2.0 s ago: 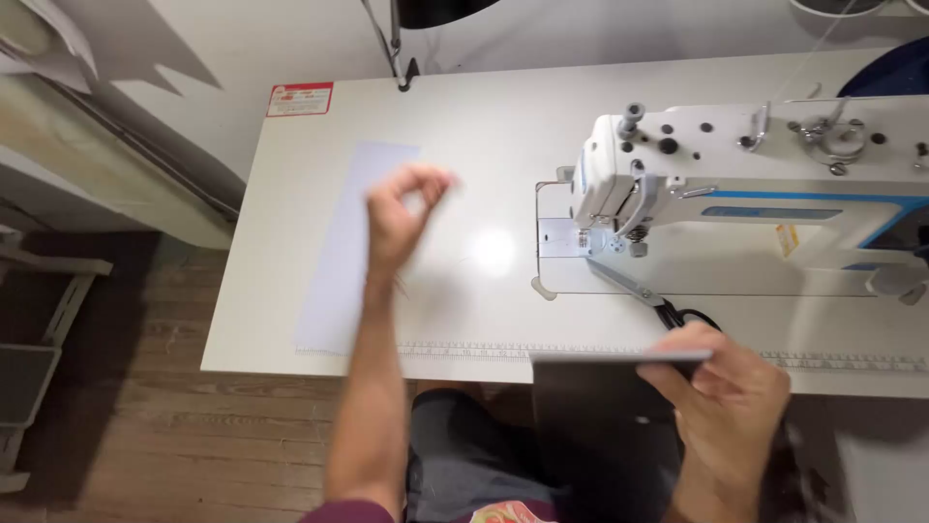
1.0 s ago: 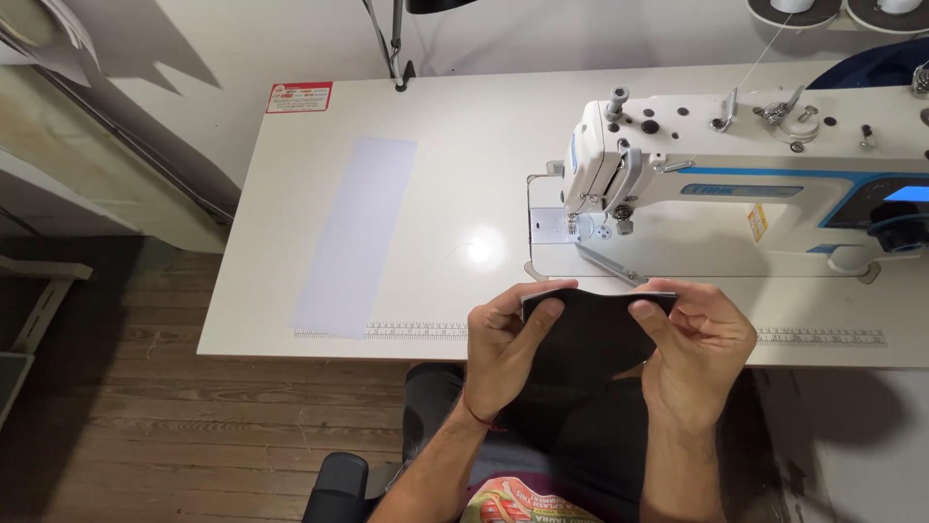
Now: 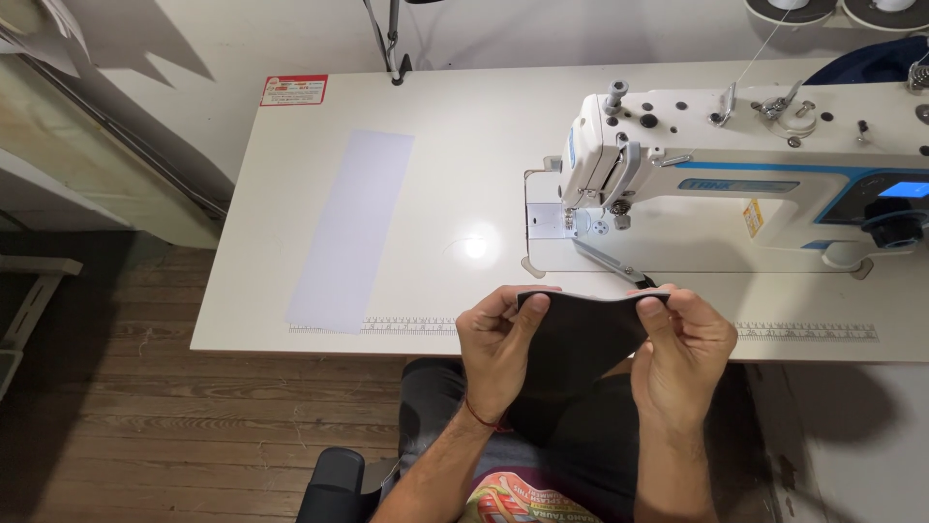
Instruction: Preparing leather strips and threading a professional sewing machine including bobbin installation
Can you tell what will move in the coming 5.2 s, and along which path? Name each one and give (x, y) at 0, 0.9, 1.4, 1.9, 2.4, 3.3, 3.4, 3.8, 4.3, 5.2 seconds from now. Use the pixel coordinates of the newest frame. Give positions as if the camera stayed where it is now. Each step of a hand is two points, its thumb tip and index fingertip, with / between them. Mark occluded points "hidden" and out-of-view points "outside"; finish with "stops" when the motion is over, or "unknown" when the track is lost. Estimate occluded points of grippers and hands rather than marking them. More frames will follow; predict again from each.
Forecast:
black leather strip: (578, 363) (577, 364) (507, 385) (418, 240) (456, 242) (444, 242) stops
black-handled scissors: (636, 278) (636, 278) (636, 278) (636, 278) (627, 269) (664, 259) stops
left hand: (539, 297)/(546, 298) (541, 304)/(553, 297) (457, 304)/(462, 301) (545, 225)/(539, 221) (556, 223)/(554, 221) (549, 228)/(553, 202) (561, 235)/(557, 209) (550, 236)/(542, 216) (566, 279)/(573, 236) (569, 287)/(562, 228)
right hand: (641, 301)/(653, 301) (651, 302)/(660, 328) (571, 367)/(572, 356) (536, 300)/(540, 309) (616, 289)/(615, 266) (567, 293)/(563, 270) stops

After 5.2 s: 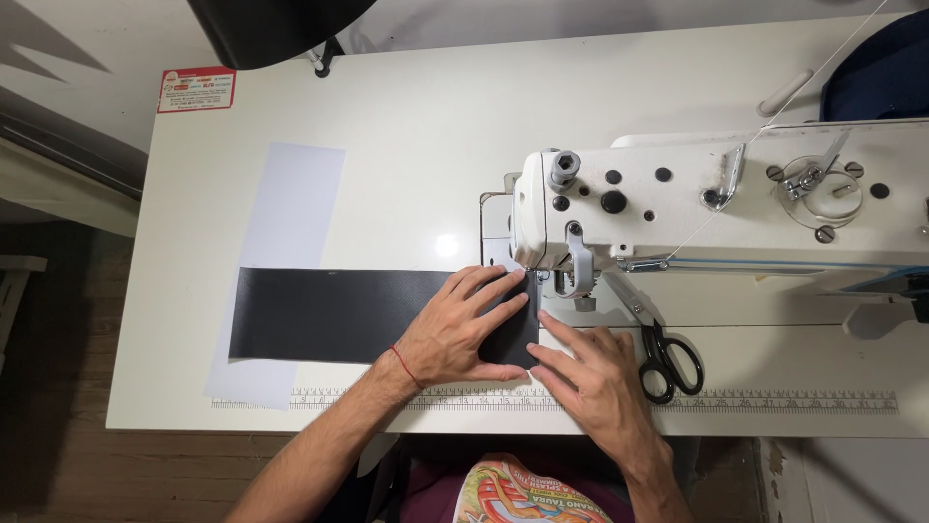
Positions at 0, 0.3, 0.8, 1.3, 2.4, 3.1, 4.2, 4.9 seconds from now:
left hand: (529, 380)/(523, 297) (529, 378)/(530, 294) (530, 371)/(531, 290) (528, 363)/(534, 288) stops
right hand: (536, 369)/(531, 348) (536, 369)/(531, 338) (538, 364)/(534, 331) (536, 357)/(534, 328) (541, 354)/(536, 323) (781, 328)/(790, 309) (835, 329)/(834, 308) (620, 370)/(622, 349)

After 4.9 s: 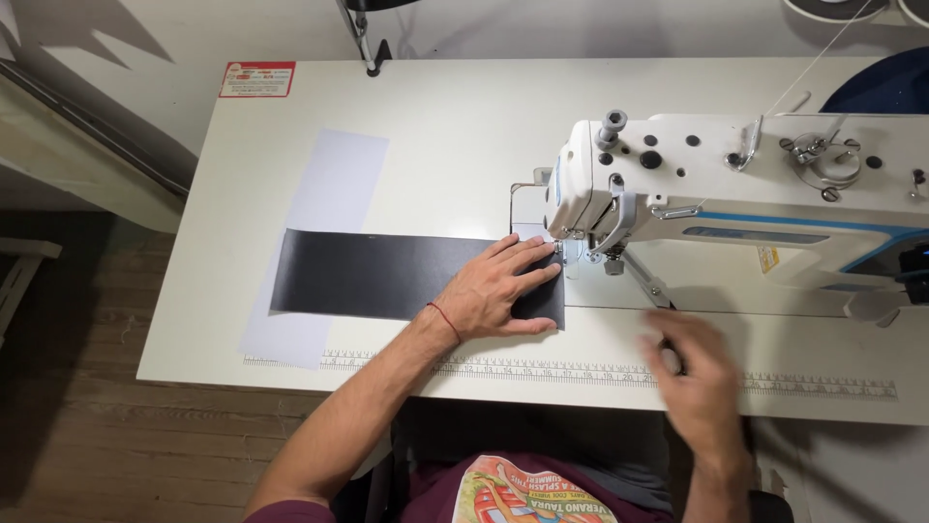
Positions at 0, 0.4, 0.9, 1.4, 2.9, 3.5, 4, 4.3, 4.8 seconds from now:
black leather strip: (418, 278) (421, 276) (425, 273) (429, 263) (430, 236) (432, 223) (433, 216) (431, 212) (428, 208)
left hand: (553, 329)/(558, 267) (559, 327)/(555, 270) (554, 321)/(553, 264) (556, 309)/(555, 255) (559, 277)/(547, 238) (563, 266)/(556, 225) (562, 256)/(562, 224) (561, 249)/(560, 226) (560, 245)/(558, 222)
right hand: (643, 340)/(646, 320) (567, 346)/(561, 322) (571, 344)/(565, 324) (573, 331)/(567, 314) (567, 299)/(568, 286) (572, 287)/(568, 272) (574, 281)/(570, 260) (575, 281)/(569, 256) (626, 304)/(615, 278)

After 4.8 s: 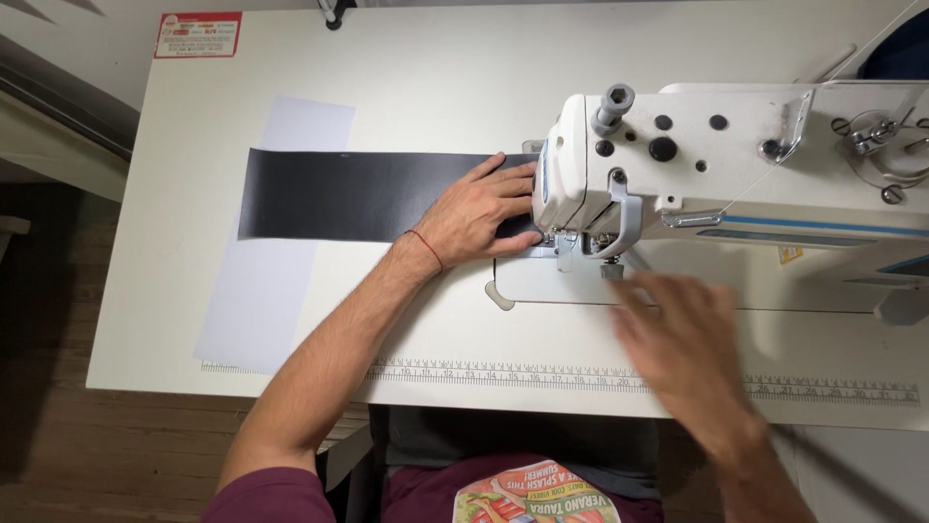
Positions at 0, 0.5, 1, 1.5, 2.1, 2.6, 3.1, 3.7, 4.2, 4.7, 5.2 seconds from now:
black leather strip: (395, 196) (395, 187) (395, 187) (393, 190) (396, 189) (393, 184) (293, 219) (289, 237) (268, 235) (269, 246) (232, 235)
black-handled scissors: (674, 309) (674, 309) (674, 309) (674, 309) (674, 309) (674, 309) (683, 312) (609, 375) (488, 371) (460, 304) (578, 394)
left hand: (547, 238)/(546, 209) (540, 230)/(548, 205) (537, 224)/(549, 199) (539, 230)/(548, 204) (543, 231)/(550, 194) (543, 228)/(556, 175) (435, 288)/(451, 238) (449, 272)/(429, 246) (416, 279)/(362, 259) (420, 289)/(370, 274) (436, 322)/(461, 262)
right hand: (620, 309)/(609, 282) (831, 336)/(898, 305) (851, 340)/(876, 311) (837, 342)/(887, 309) (734, 348)/(734, 338) (689, 366)/(691, 343) (698, 376)/(714, 321) (612, 436)/(599, 386) (511, 409)/(479, 400) (472, 326)/(463, 345) (606, 467)/(573, 423)

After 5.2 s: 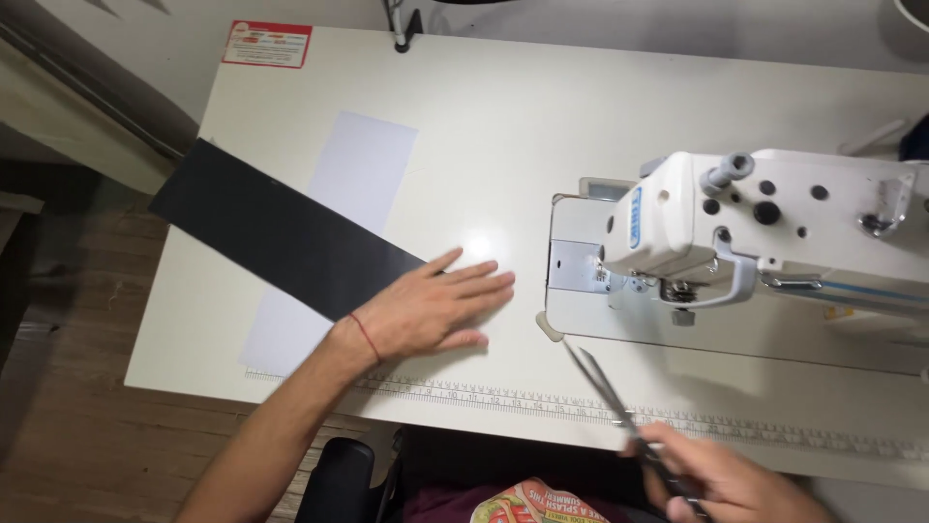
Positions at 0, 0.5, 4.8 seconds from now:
black-handled scissors: (634, 433) (805, 360) (798, 365)
left hand: (489, 346)/(516, 290) outside unknown
right hand: (663, 509)/(619, 460) (796, 401)/(826, 358) (548, 318)/(578, 271)

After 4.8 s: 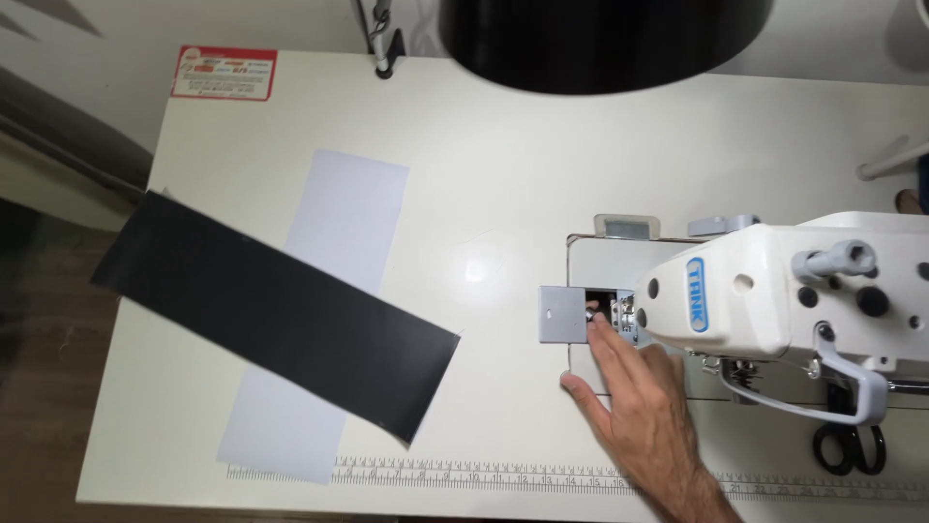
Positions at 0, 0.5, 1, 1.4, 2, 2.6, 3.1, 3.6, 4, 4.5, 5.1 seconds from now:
metal bobbin case: hidden (592, 318) (580, 401) (484, 495) (479, 452) (456, 490) outside stops
small metal bobbin: hidden hidden hidden (558, 433) (556, 435) (506, 467) outside outside outside outside outside
right hand: (565, 383)/(592, 327) (577, 373)/(592, 331) (571, 420)/(573, 387) (564, 452)/(550, 429) (551, 455)/(543, 425) (515, 467)/(497, 446) outside/(525, 515) outside outside outside outside

